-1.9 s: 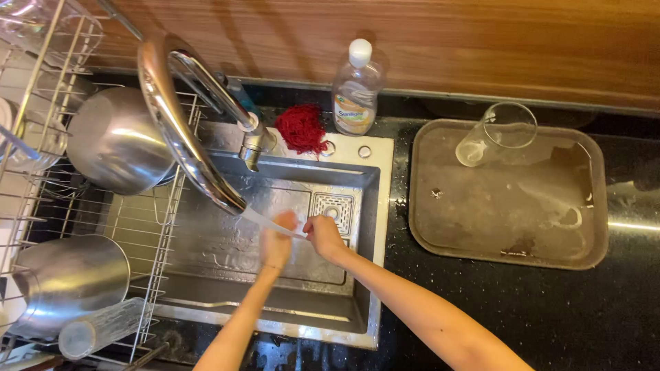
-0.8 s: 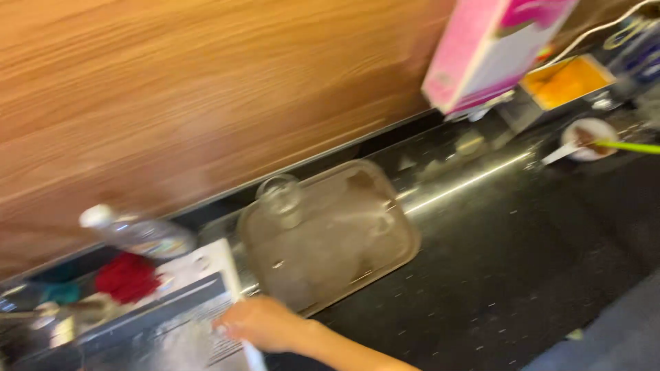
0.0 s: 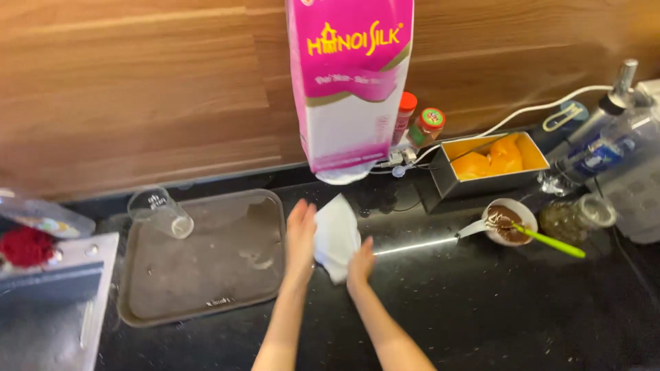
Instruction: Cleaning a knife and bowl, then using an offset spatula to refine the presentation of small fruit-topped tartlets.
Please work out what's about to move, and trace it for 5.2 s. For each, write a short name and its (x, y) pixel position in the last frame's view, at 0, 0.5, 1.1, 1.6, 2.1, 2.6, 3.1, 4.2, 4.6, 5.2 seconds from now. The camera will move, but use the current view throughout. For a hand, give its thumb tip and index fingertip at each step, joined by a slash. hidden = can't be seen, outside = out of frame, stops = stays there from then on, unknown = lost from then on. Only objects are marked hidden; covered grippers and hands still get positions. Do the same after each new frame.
white paper towel: (336, 237) (400, 291) outside hidden outside outside hidden hidden hidden hidden
white paper towel: (343, 174) (315, 208) outside hidden outside outside hidden hidden hidden hidden
left hand: (303, 211)/(306, 204) (283, 218)/(296, 217) outside unknown
right hand: (372, 238)/(358, 252) (411, 289)/(408, 295) outside unknown

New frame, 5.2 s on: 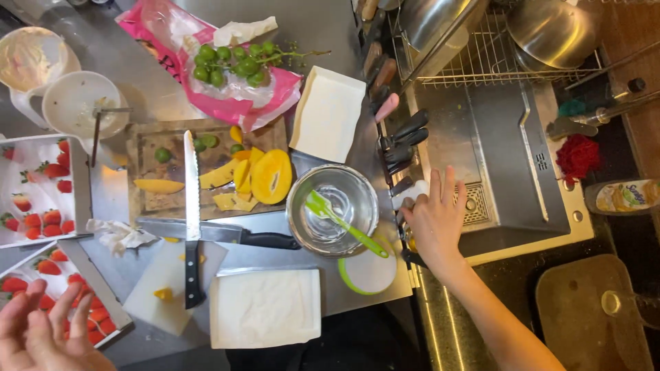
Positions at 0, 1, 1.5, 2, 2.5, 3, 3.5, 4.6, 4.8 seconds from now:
white plastic jug of cream: (33, 62) (33, 62) (50, 61) outside outside outside outside outside outside
left hand: (35, 320)/(22, 305) (21, 327)/(3, 280) (69, 100)/(53, 88) outside outside outside outside outside outside
right hand: (404, 211)/(425, 202) (339, 313)/(344, 294) unknown

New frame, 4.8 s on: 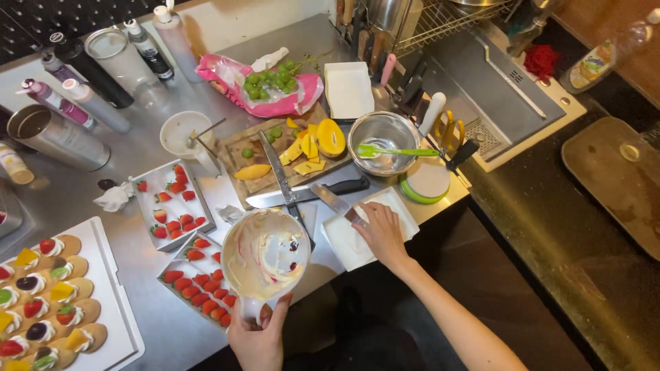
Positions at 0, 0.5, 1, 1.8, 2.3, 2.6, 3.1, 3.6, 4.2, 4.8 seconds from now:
offset spatula with wooden handle: (352, 215) (341, 192) (341, 192) (341, 192) (341, 192) (341, 192) (341, 192) (341, 192) (363, 219) (250, 222)
white plastic jug of cream: (265, 255) (293, 205) (333, 203) (272, 192) (273, 198) (270, 202) (292, 193) (376, 180) (263, 211) (230, 253)
green silicone spatula: (397, 151) (391, 138) (361, 173) (345, 208) (323, 222) (336, 203) (356, 213) (402, 180) (293, 176) (269, 220)
left hand: (287, 296)/(267, 286) (313, 244)/(294, 239) (309, 262)/(298, 251) (290, 231)/(279, 231) (290, 234)/(273, 230) (286, 234)/(267, 232) (304, 239)/(290, 238) (378, 222)/(358, 218) (291, 247)/(276, 243) (257, 291)/(239, 294)
right hand: (358, 222)/(364, 202) (411, 142)/(415, 135) (381, 173)/(372, 150) (388, 217)/(356, 189) (389, 211)/(359, 190) (392, 211)/(378, 194) (386, 212)/(377, 236) (421, 161)/(431, 169) (372, 243)/(372, 224) (354, 204)/(328, 189)

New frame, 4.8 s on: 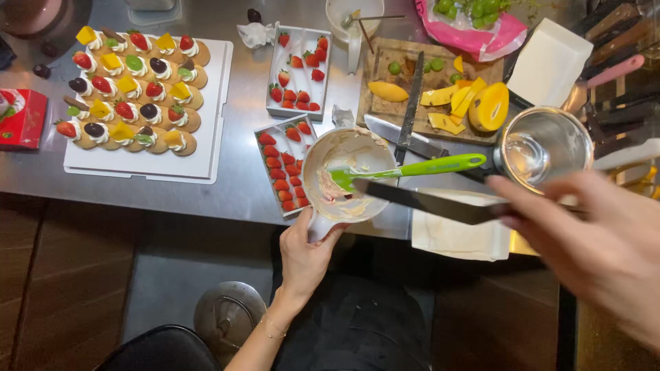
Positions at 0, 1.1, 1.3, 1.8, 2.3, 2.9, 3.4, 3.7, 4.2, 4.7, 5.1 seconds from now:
offset spatula with wooden handle: (490, 212) (177, 139) (167, 143) (383, 89) (153, 148) outside (49, 190) (81, 193) (89, 189) (43, 181) (6, 177)
white plastic jug of cream: (350, 175) (212, 141) (187, 133) (76, 91) outside outside stops
green silicone spatula: (407, 170) (223, 138) (218, 134) (87, 54) outside outside outside outside outside outside hidden
left hand: (345, 222)/(327, 212) (233, 196)/(214, 193) (220, 188)/(205, 181) (136, 139)/(135, 137) outside outside (71, 155)/(66, 138) (77, 152)/(70, 133) (74, 148)/(70, 131) (69, 145)/(68, 131) (60, 134)/(64, 123)
right hand: (521, 225)/(505, 188) (283, 178)/(290, 162) (313, 188)/(309, 168) (439, 146)/(429, 137) (238, 176)/(233, 162) (94, 213)/(110, 198) (133, 208)/(138, 195) (168, 210)/(173, 197) (189, 212)/(197, 201) (131, 203)/(136, 189) (90, 200)/(91, 183)

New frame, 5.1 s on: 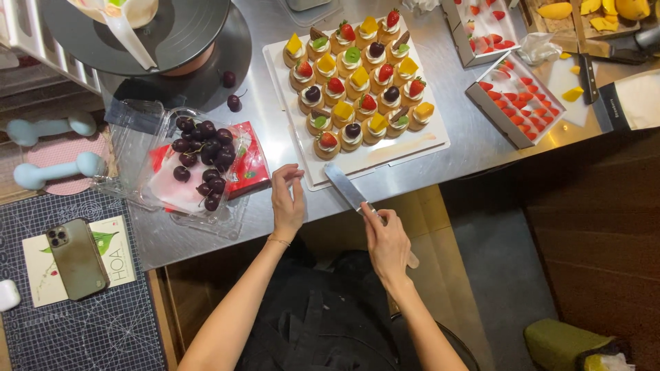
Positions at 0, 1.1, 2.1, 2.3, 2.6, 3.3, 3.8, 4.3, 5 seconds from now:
offset spatula with wooden handle: (364, 208) (452, 181) (387, 200) (360, 208) (356, 211) (399, 195) (448, 183) (452, 177) (387, 198)
right hand: (365, 221)/(362, 205) (450, 190)/(451, 178) (388, 211)/(386, 196) (362, 219)/(358, 203) (357, 223)/(353, 206) (400, 207)/(396, 191) (448, 193)/(448, 181) (453, 186)/(453, 175) (388, 210)/(386, 194)

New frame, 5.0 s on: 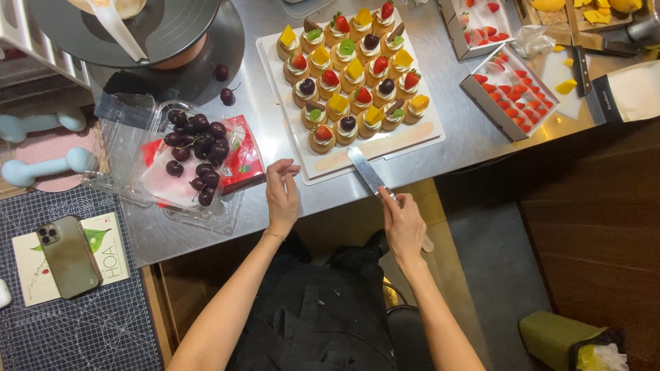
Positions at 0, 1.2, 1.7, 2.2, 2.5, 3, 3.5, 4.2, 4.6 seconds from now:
offset spatula with wooden handle: (384, 192) (381, 194) (429, 179) (449, 173) (427, 179) (378, 196) (352, 203) (400, 187) (436, 179)
right hand: (386, 203)/(383, 188) (381, 206)/(377, 190) (429, 190)/(429, 176) (453, 181)/(453, 172) (430, 189)/(431, 177) (379, 208)/(376, 193) (354, 217)/(349, 200) (402, 200)/(398, 184) (436, 188)/(435, 175)

